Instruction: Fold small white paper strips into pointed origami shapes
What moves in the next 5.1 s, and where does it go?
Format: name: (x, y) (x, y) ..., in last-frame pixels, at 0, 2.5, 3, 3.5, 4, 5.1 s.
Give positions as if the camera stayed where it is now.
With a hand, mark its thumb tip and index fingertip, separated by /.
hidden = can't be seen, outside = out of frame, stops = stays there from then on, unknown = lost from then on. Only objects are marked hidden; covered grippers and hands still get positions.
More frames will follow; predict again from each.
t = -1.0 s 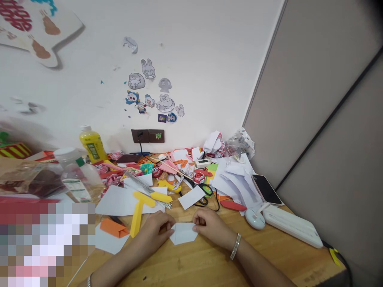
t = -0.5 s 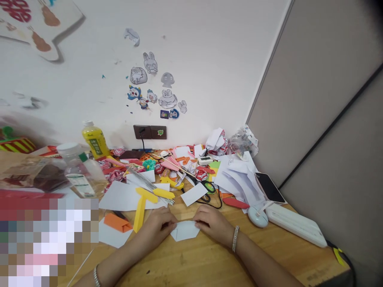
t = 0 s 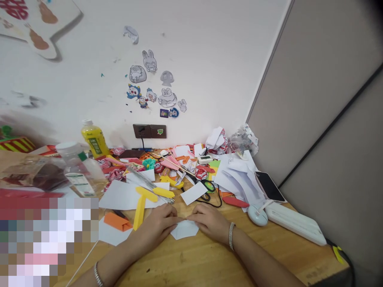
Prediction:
small folded white paper with tapered ends: (184, 230) (187, 224) (193, 229) (193, 225) (187, 227) (185, 230)
left hand: (176, 223)/(185, 221) (171, 225)/(180, 225) (181, 264)/(199, 247) (181, 232)/(190, 227) (174, 225)/(174, 231) (178, 226)/(182, 228)
right hand: (195, 221)/(186, 221) (207, 226)/(196, 221) (195, 235)/(188, 219) (194, 237)/(193, 220) (197, 224)/(197, 224) (193, 227)/(191, 224)

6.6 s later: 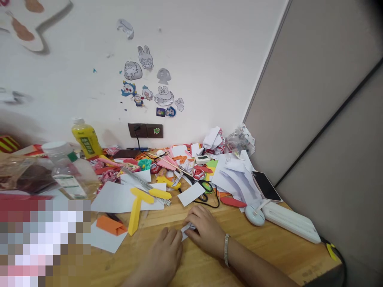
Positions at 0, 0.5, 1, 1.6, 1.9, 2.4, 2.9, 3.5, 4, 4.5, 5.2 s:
small folded white paper with tapered ends: (186, 231) (182, 232) (183, 229) (181, 227) (180, 228) (182, 242) (183, 238) (183, 250) (185, 244) (185, 236) (180, 225)
left hand: (178, 247)/(178, 250) (179, 236)/(185, 234) (180, 231)/(179, 231) (181, 225)/(176, 230) (180, 223)/(171, 235) (179, 239)/(171, 250) (177, 239)/(169, 259) (185, 247)/(181, 262) (176, 245)/(172, 258) (177, 235)/(185, 232) (171, 218)/(174, 208)
right hand: (187, 232)/(186, 227) (188, 233)/(186, 231) (188, 233)/(186, 229) (186, 233)/(184, 233) (185, 233)/(187, 239) (187, 245)/(183, 249) (188, 241)/(189, 244) (181, 253)/(194, 258) (196, 245)/(197, 247) (199, 229)/(202, 239) (196, 218)/(199, 229)

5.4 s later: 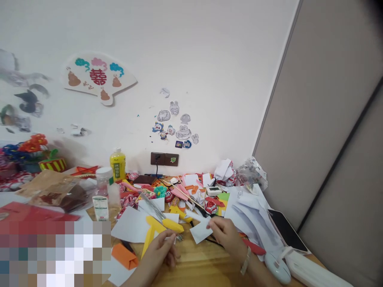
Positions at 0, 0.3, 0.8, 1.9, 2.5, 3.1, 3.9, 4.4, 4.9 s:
small folded white paper with tapered ends: (197, 217) (199, 207) (187, 202) stops
rectangular white paper strip: (202, 231) (202, 231) (187, 238) (183, 268) (189, 250) (190, 251) (189, 248) (188, 248) (188, 252)
left hand: (179, 234)/(179, 238) (181, 238)/(180, 249) (179, 236)/(186, 249) (194, 260)/(195, 270) (189, 257)/(187, 274) (189, 254)/(182, 279) (179, 257)/(183, 270) (183, 251)/(180, 273) (184, 252)/(182, 281)
right hand: (208, 222)/(208, 234) (190, 223)/(196, 226) (191, 245)/(189, 247) (188, 252)/(189, 246) (188, 244)/(190, 246) (189, 241)/(189, 248) (190, 237)/(190, 245) (191, 238)/(190, 240) (191, 237)/(192, 242)

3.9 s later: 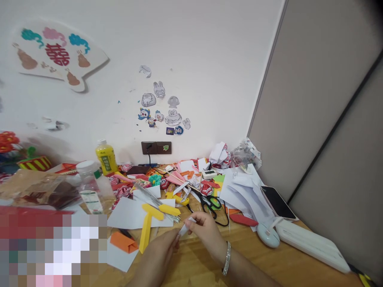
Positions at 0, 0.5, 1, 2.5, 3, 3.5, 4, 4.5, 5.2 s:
rectangular white paper strip: (186, 229) (185, 229) (185, 232) (186, 232) (190, 232) (187, 229) (185, 248) (186, 254) (185, 254)
left hand: (176, 238)/(180, 249) (179, 233)/(178, 251) (180, 233)/(180, 258) (187, 237)/(184, 250) (188, 239)/(180, 253) (190, 243)/(186, 251) (181, 231)/(192, 242) (185, 232)/(189, 230) (186, 232)/(185, 236)
right hand: (185, 220)/(186, 226) (186, 221)/(185, 223) (186, 220)/(187, 223) (186, 225)/(192, 245) (204, 202)/(204, 219) (195, 211)/(196, 228) (187, 224)/(194, 241) (182, 226)/(177, 225) (182, 230)/(175, 225)

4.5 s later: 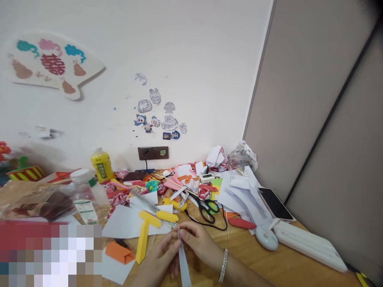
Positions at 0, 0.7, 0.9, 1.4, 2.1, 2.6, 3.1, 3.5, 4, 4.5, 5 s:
rectangular white paper strip: (184, 261) (183, 262) (183, 256) (181, 254) (188, 257) (189, 260) (191, 263) (187, 259) (186, 260) (178, 223) (176, 221)
left hand: (182, 239)/(187, 237) (183, 239)/(183, 243) (182, 237)/(179, 246) (177, 243)/(170, 257) (180, 236)/(178, 248) (179, 237)/(177, 250) (179, 240)/(177, 259) (179, 241)/(176, 256) (181, 243)/(176, 260) (178, 235)/(174, 247) (174, 232)/(169, 220)
right hand: (180, 233)/(174, 232) (179, 237)/(172, 232) (181, 229)/(172, 235) (173, 245)/(174, 242) (180, 238)/(176, 237) (181, 240)/(178, 241) (185, 238)/(177, 235) (181, 242)/(176, 239) (181, 241)/(181, 244) (178, 243)/(172, 241) (179, 245)/(175, 244)

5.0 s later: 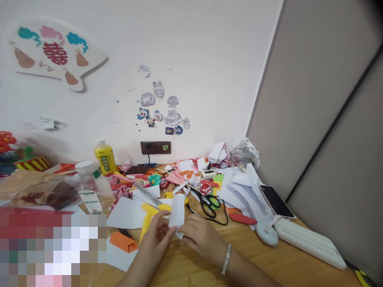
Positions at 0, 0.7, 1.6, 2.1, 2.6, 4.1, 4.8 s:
left hand: (176, 224)/(171, 213) (179, 226)/(174, 233) (180, 229)/(173, 236) (181, 226)/(171, 229) (179, 226)/(168, 229) (178, 230)/(175, 224) (182, 230)/(176, 223)
right hand: (181, 236)/(177, 236) (180, 237)/(179, 240) (179, 239)/(181, 241) (180, 237)/(180, 241) (180, 238)/(180, 241) (183, 233)/(183, 227) (182, 235)/(182, 229)

